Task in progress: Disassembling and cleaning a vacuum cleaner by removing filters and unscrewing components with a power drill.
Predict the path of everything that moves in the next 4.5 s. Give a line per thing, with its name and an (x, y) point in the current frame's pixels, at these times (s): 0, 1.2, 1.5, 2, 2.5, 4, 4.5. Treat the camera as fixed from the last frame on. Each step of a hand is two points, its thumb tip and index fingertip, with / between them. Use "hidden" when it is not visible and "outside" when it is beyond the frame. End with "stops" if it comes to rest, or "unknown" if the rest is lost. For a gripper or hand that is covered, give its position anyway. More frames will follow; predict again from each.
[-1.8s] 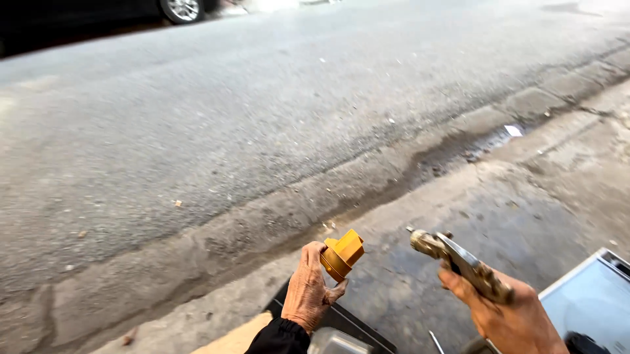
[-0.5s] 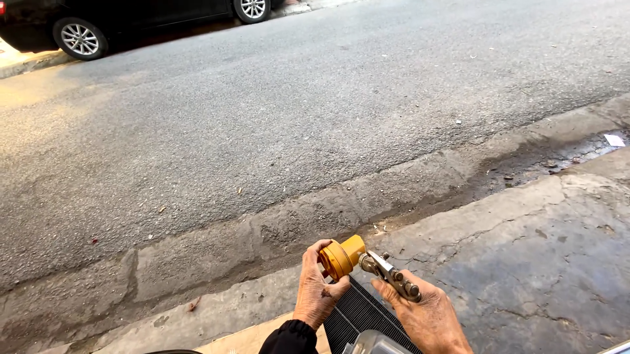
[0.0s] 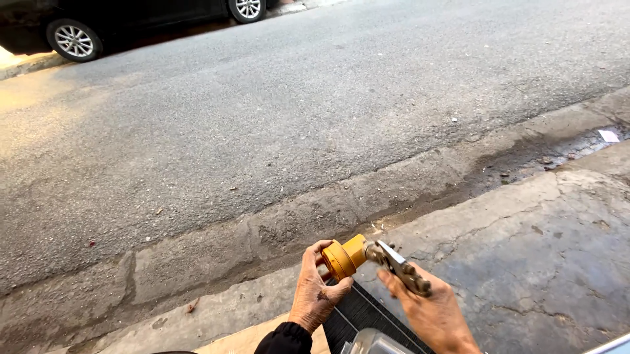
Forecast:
yellow plastic vacuum filter cone: (344, 257) (321, 248) (311, 256) (311, 260) (306, 260) (287, 269) (289, 264)
metal air blow gun: (397, 266) (378, 279) (357, 277) (329, 301) (369, 270) (360, 272) (353, 274)
left hand: (346, 277)/(330, 243) (301, 246)/(323, 255) (295, 248)/(313, 258) (296, 250)/(314, 256) (291, 258)/(307, 264) (268, 263)/(300, 271) (270, 257)/(290, 267)
right hand: (381, 280)/(387, 287) (364, 292)/(377, 296) (343, 289)/(358, 300) (323, 314)/(338, 302) (356, 280)/(361, 284) (344, 278)/(358, 298) (338, 281)/(347, 295)

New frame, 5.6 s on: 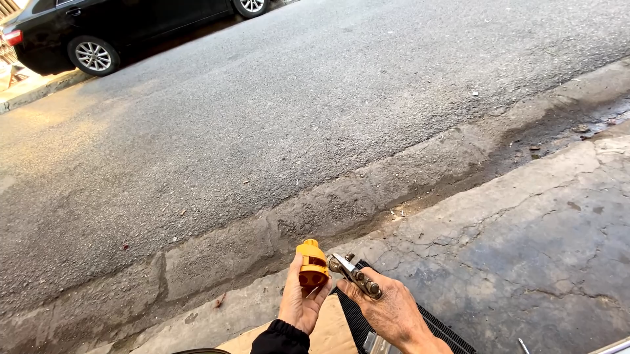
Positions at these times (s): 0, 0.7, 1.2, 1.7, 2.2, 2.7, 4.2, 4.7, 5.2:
yellow plastic vacuum filter cone: (312, 264) (311, 252) (309, 251) (312, 250) (314, 253) (332, 262) outside (414, 323) (438, 315)
metal air blow gun: (354, 274) (376, 258) (373, 258) (372, 260) (364, 271) (374, 267) hidden hidden hidden
left hand: (298, 256)/(311, 261) (294, 250)/(315, 250) (291, 249)/(316, 251) (298, 252)/(312, 250) (329, 271)/(297, 246) (335, 284)/(320, 246) outside/(376, 320) outside/(374, 284) outside/(401, 283)
right hand: (340, 284)/(353, 294) (362, 266)/(373, 279) (360, 268)/(371, 279) (359, 270)/(370, 283) (347, 278)/(360, 302) (359, 276)/(374, 290) outside (430, 316)/(413, 288) (455, 311)/(445, 294)

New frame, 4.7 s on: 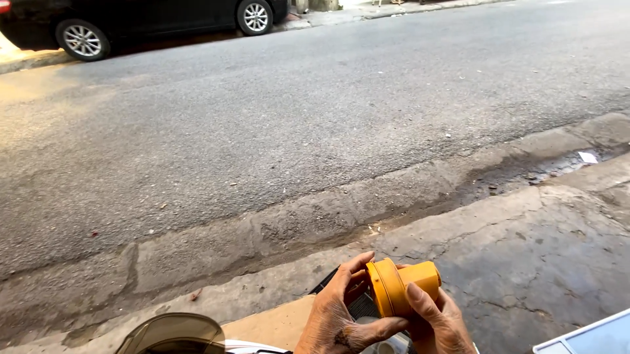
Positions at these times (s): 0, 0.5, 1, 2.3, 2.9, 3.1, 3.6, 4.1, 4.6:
yellow plastic vacuum filter cone: (402, 287) (419, 286) (422, 283) (410, 285) (413, 287) (411, 287) (398, 291) stops
left hand: (403, 324)/(373, 254) (418, 319)/(394, 256) (423, 314)/(398, 254) (410, 312)/(389, 264) (428, 320)/(394, 249) (427, 320)/(394, 250) (406, 317)/(387, 264) (414, 318)/(389, 267) (415, 320)/(393, 268)
right hand: (413, 285)/(399, 268) (430, 287)/(422, 278) (429, 285)/(424, 273) (417, 285)/(412, 274) (437, 268)/(402, 264) (434, 268)/(403, 265) (414, 283)/(405, 269) (406, 289)/(407, 273) (406, 288)/(406, 274)

